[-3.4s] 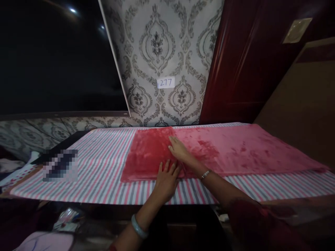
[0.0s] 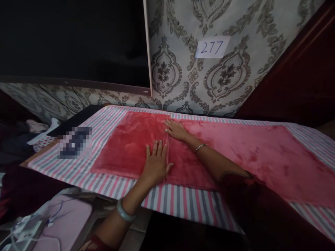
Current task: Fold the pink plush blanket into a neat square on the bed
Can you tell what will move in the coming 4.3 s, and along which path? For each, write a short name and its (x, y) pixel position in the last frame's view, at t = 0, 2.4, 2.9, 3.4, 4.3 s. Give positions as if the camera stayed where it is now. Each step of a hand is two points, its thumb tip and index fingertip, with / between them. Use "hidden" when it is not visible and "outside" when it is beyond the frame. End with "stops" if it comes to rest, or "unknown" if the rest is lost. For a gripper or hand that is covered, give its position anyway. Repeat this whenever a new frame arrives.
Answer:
pink plush blanket: (217, 153) (183, 146) (178, 147) (175, 146) (177, 148)
left hand: (171, 162)/(166, 144) (219, 128)/(207, 115) (198, 126)/(190, 114) (201, 123)/(189, 113) (197, 152)/(189, 131)
right hand: (165, 129)/(163, 121) (245, 183)/(234, 161) (207, 176)/(197, 163) (200, 176)/(193, 164) (265, 187)/(259, 168)

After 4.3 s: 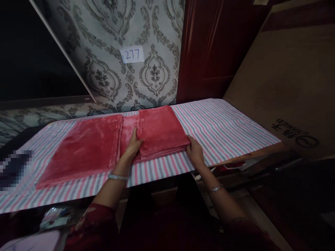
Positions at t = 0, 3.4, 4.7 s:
left hand: (144, 140)/(136, 126) (114, 153)/(117, 145) (87, 108)/(87, 102)
right hand: (189, 146)/(186, 136) (141, 126)/(141, 120) (125, 112)/(124, 110)

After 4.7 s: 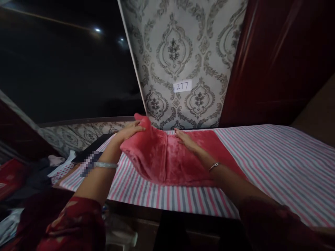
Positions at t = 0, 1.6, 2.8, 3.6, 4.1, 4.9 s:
pink plush blanket: (175, 157) (203, 152) (185, 166) (186, 166) (188, 166) (197, 149)
left hand: (153, 125)/(152, 120) (183, 154)/(175, 148) (144, 173)/(143, 170) (171, 196)/(174, 191) (172, 179)/(171, 176) (166, 146)/(164, 144)
right hand: (176, 130)/(173, 127) (236, 156)/(234, 144) (211, 194)/(211, 170) (226, 141)/(228, 139) (211, 140)/(211, 137) (240, 162)/(240, 158)

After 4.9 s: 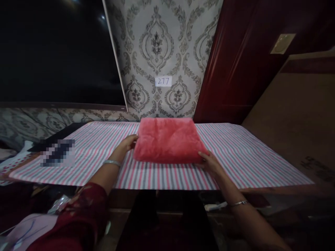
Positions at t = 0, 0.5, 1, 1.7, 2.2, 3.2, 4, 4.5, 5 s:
pink plush blanket: (169, 139) (168, 143) (168, 142) (170, 144) (169, 142) (168, 144) (167, 144) (167, 146) (166, 148)
left hand: (141, 136)/(139, 135) (143, 152)/(138, 153) (136, 158)/(136, 156) (137, 158)/(135, 160) (138, 151)/(136, 158) (140, 147)/(136, 151) (145, 136)/(142, 129) (148, 123)/(146, 127) (146, 126)/(145, 127)
right hand: (199, 149)/(200, 147) (197, 149)/(200, 152) (203, 162)/(204, 161) (204, 161)/(208, 164) (209, 149)/(205, 151) (200, 155)/(203, 158) (191, 138)/(192, 132) (188, 127)/(189, 129) (186, 128)/(186, 127)

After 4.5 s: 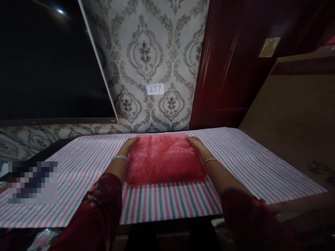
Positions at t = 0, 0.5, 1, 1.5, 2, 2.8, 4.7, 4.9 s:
pink plush blanket: (164, 159) (164, 160) (163, 160) (164, 159) (167, 157) (165, 159) (166, 173) (170, 174)
right hand: (185, 135)/(187, 137) (184, 136)/(183, 136) (186, 138)/(186, 138) (187, 137)/(189, 135) (197, 162)/(198, 155) (201, 160)/(197, 164) (189, 169)/(187, 161) (185, 154)/(183, 155)

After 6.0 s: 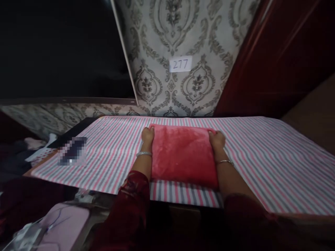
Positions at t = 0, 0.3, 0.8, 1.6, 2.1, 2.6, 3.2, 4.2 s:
left hand: (153, 127)/(151, 129) (153, 127)/(152, 132) (152, 154)/(145, 144) (175, 130)/(171, 121) (172, 133)/(167, 128) (161, 129)/(157, 127) (179, 131)/(179, 127) (159, 128)/(156, 125)
right hand: (209, 132)/(211, 133) (214, 133)/(215, 134) (214, 157)/(222, 146) (191, 127)/(193, 120) (188, 135)/(190, 130) (189, 134)/(190, 130) (183, 131)/(182, 128) (196, 131)/(196, 129)

